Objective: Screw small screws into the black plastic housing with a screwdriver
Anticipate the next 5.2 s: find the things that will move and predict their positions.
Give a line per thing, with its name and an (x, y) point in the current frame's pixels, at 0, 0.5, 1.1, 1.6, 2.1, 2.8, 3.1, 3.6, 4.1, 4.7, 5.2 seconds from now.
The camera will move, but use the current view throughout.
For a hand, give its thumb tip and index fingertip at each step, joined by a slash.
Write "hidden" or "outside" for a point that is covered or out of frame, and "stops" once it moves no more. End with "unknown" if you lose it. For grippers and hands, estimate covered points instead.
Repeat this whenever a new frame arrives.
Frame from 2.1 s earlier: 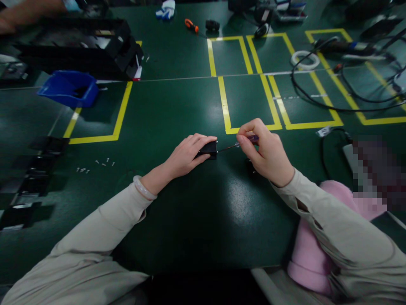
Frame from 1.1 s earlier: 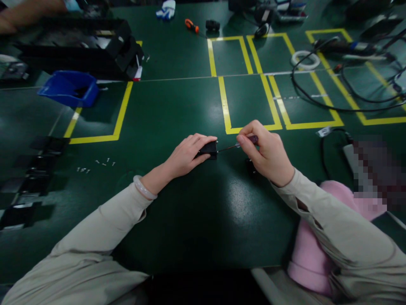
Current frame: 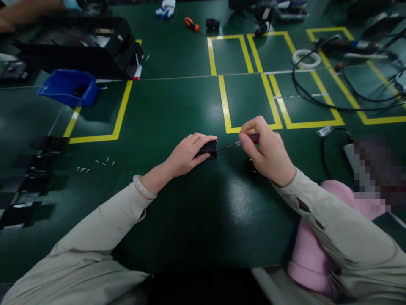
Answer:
purple-handled screwdriver: (241, 142) (240, 144) (241, 144) (241, 142) (241, 143) (240, 142) (240, 142) (234, 142) (226, 138) (230, 137) (232, 137)
left hand: (210, 154)/(216, 140) (210, 154)/(216, 139) (210, 154)/(217, 139) (210, 154)/(217, 139) (211, 154)/(216, 140) (210, 154)/(216, 139) (209, 154)/(216, 139) (209, 155)/(214, 140) (208, 155)/(214, 139) (208, 155)/(214, 138) (214, 152)/(213, 149)
right hand: (240, 137)/(241, 138) (240, 142)/(238, 136) (237, 137)/(240, 141) (240, 138)/(239, 134) (237, 138)/(240, 141) (238, 139)/(239, 136) (237, 140)/(238, 135) (232, 139)/(229, 132) (218, 136)/(221, 135) (223, 134)/(225, 132) (229, 135)/(224, 128)

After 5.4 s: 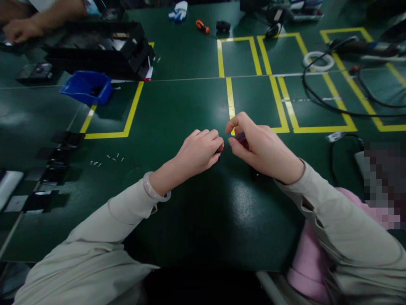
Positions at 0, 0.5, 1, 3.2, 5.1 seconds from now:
purple-handled screwdriver: (234, 141) (238, 141) (245, 127) (235, 132) (232, 131)
left hand: (219, 152)/(217, 150) (220, 151)/(217, 148) (200, 156)/(198, 155) unknown
right hand: (232, 141)/(228, 133) (237, 141)/(233, 137) (246, 121)/(245, 120) (234, 130)/(232, 126) (227, 128)/(228, 126)

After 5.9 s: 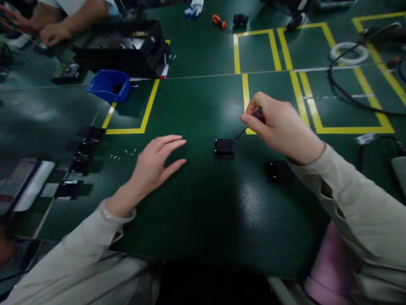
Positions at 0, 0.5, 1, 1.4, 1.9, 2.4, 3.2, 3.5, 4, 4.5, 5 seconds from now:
purple-handled screwdriver: (249, 124) (250, 124) (247, 129) (248, 126) (244, 130) (252, 132) (266, 138) stops
left hand: (182, 160)/(184, 142) (229, 154)/(232, 140) (229, 154)/(232, 140) (230, 154)/(233, 140) (230, 158)/(234, 141) (228, 158)/(231, 144) (224, 157)/(235, 148) (226, 158)/(234, 148) stops
right hand: (240, 118)/(246, 119) (244, 119)/(245, 119) (237, 128)/(239, 125) (239, 126)/(239, 122) (237, 128)/(240, 125) (245, 129)/(246, 126) (265, 129)/(269, 136) (266, 131)/(271, 134) (265, 131)/(270, 134) (263, 135)/(266, 137) (263, 133)/(267, 137)

